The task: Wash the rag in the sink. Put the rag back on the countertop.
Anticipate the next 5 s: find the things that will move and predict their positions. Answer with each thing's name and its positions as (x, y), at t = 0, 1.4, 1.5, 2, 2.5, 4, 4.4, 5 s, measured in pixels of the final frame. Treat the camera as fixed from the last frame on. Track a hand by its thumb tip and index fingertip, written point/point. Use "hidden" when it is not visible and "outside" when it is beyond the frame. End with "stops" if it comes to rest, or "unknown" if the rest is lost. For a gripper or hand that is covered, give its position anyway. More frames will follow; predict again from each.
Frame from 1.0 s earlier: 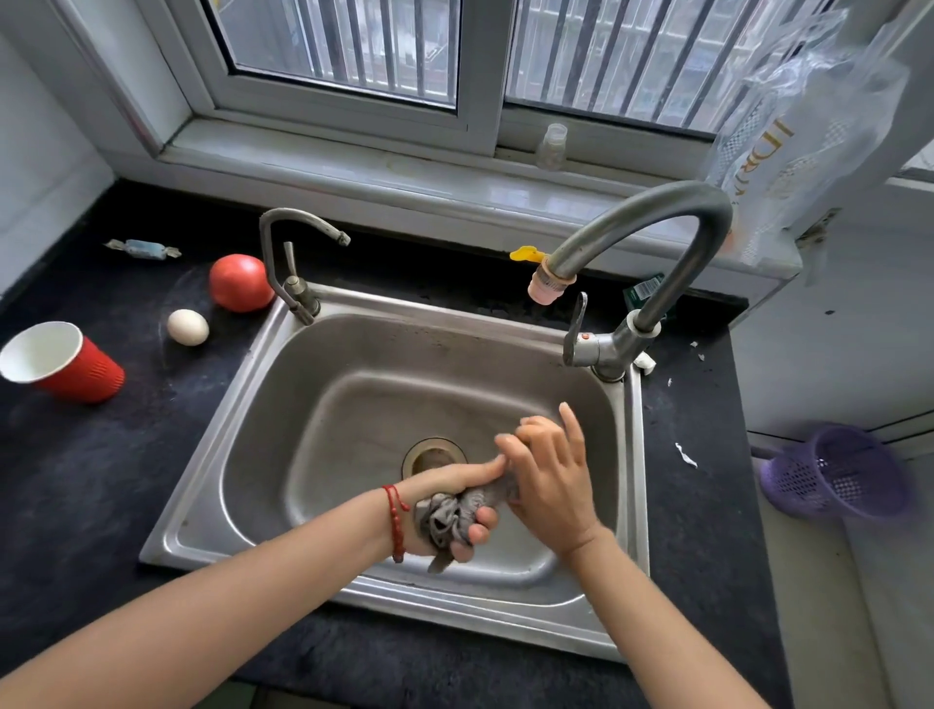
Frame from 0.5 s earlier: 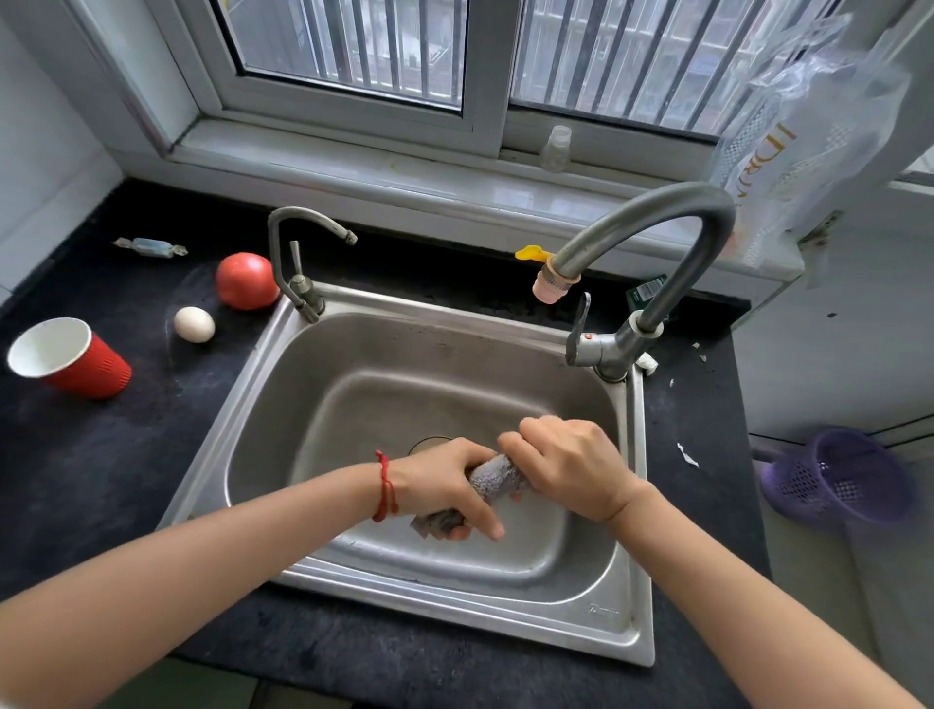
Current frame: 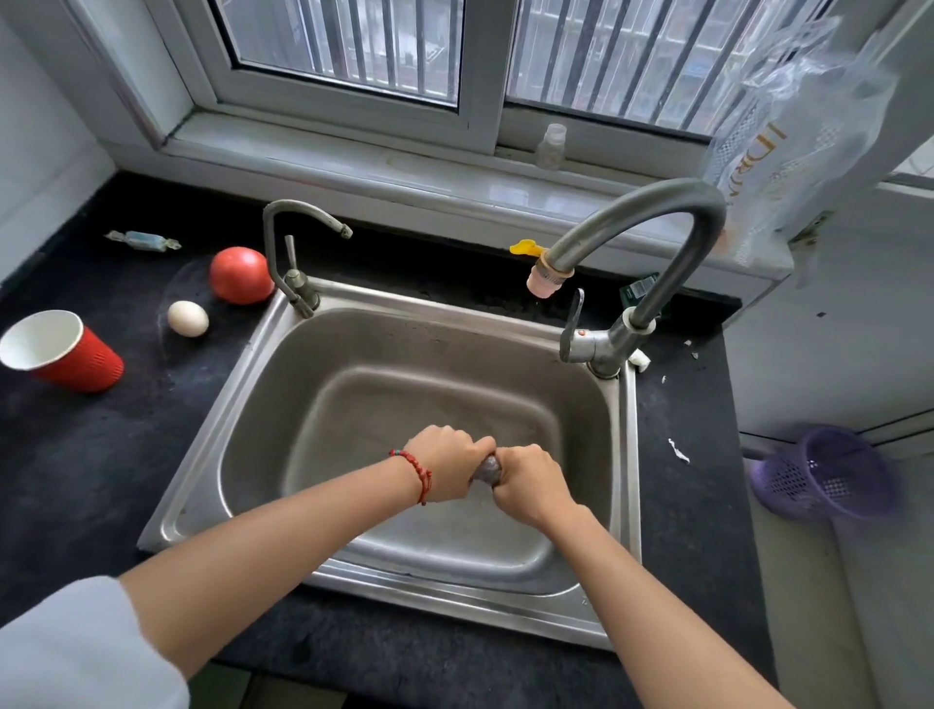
grey rag: (486, 469) (488, 471) (480, 464) (421, 427) (512, 488) outside outside outside
left hand: (467, 464)/(475, 446) (466, 443)/(462, 444) (452, 456)/(456, 446) (433, 455)/(418, 460) (427, 496)/(430, 478) (378, 670)/(425, 692) outside unknown
right hand: (497, 476)/(493, 472) (463, 512)/(478, 497) (465, 505)/(472, 490) (466, 478)/(466, 474) (488, 470)/(493, 472) (463, 610)/(452, 623) outside outside

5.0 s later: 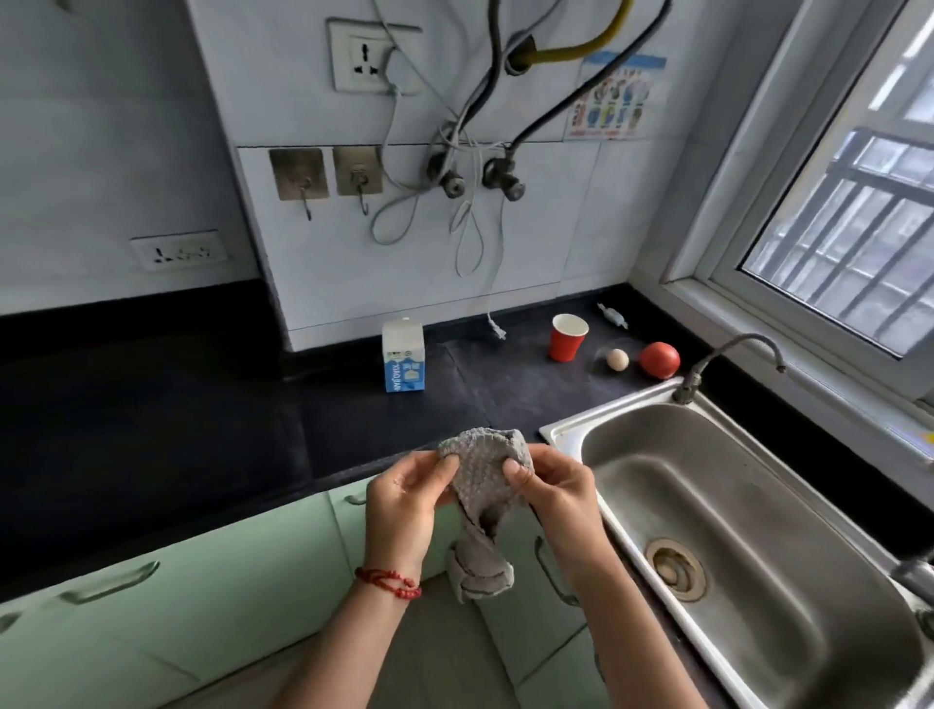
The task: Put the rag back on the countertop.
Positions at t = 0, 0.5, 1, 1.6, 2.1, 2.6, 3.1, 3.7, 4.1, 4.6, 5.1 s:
grey rag: (482, 504) (334, 494) (169, 573) outside hidden hidden hidden hidden hidden hidden hidden
left hand: (453, 456)/(457, 458) (276, 454)/(285, 462) (53, 557)/(66, 559) outside unknown
right hand: (502, 463)/(494, 457) (344, 468)/(368, 472) (156, 553)/(190, 520) outside unknown

